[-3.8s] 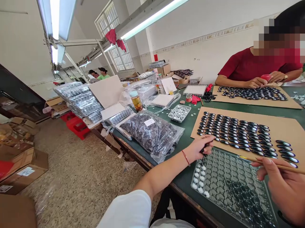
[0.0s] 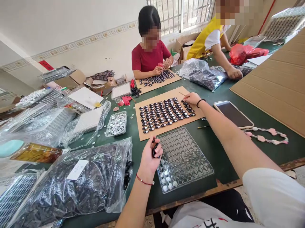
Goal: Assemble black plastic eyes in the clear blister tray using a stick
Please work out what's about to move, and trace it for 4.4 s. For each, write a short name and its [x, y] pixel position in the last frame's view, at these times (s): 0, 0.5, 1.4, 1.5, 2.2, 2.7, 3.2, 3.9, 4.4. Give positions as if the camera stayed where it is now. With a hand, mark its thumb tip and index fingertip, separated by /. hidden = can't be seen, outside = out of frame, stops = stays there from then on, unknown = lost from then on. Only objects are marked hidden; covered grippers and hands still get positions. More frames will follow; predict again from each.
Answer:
wooden stick: [183, 95] [160, 120] [169, 132] [176, 129] [180, 136] [175, 136] [181, 133] [191, 122] [185, 129]
handful of black plastic pieces: [154, 149] [147, 148] [153, 147] [155, 141] [156, 146] [157, 147] [155, 142] [137, 142] [157, 143]
small white disc: hidden hidden hidden [163, 132] [172, 150] stops
left hand: [153, 137]/[155, 139] [144, 134]/[146, 137] [153, 134]/[153, 136] [164, 137]/[161, 134] [163, 138]/[162, 136] [163, 137]/[163, 142] [163, 138]/[161, 143] [136, 129]/[141, 128] [166, 138]/[164, 140]
right hand: [184, 101]/[184, 100] [158, 122]/[160, 129] [166, 135]/[164, 135] [170, 132]/[169, 132] [175, 137]/[172, 138] [173, 145]/[167, 143] [176, 135]/[173, 137] [188, 120]/[182, 124] [183, 128]/[179, 130]

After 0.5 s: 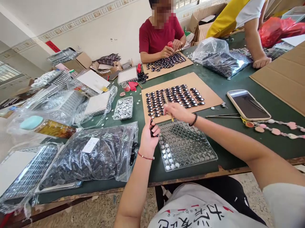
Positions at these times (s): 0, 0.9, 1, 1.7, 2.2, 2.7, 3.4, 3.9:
wooden stick: [168, 104] [176, 116] [183, 114] [187, 120] [182, 120] [189, 118] [201, 107] [194, 113]
handful of black plastic pieces: [152, 130] [158, 130] [160, 125] [162, 130] [162, 131] [160, 125] [143, 124] [162, 126]
small white disc: hidden hidden [169, 118] [176, 135] stops
left hand: [150, 117]/[152, 120] [159, 117]/[159, 119] [170, 121]/[167, 118] [169, 122]/[168, 121] [169, 121]/[168, 126] [169, 122]/[167, 127] [142, 112]/[148, 111] [172, 123]/[169, 124]
right hand: [165, 105]/[166, 114] [172, 119]/[171, 119] [177, 116]/[176, 117] [182, 121]/[178, 122] [179, 129]/[173, 127] [183, 119]/[180, 122] [199, 105]/[191, 109] [192, 112]/[187, 115]

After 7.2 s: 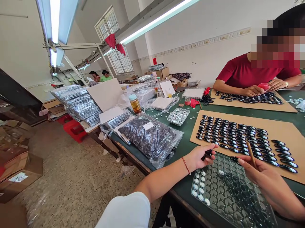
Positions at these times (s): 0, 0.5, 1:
wooden stick: [252, 156] [288, 140] outside
handful of black plastic pieces: [207, 155] [205, 151] [204, 146]
black oval plastic eye: [234, 159] [267, 145] [295, 133]
left hand: [214, 146]/[218, 147] [207, 144]/[214, 146] [212, 140]/[214, 140]

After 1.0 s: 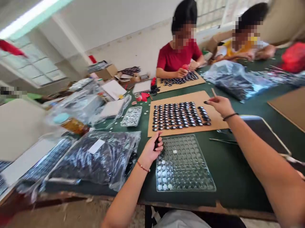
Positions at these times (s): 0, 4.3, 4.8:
wooden stick: [214, 93] hidden outside
right hand: [207, 103]/[209, 103] outside outside

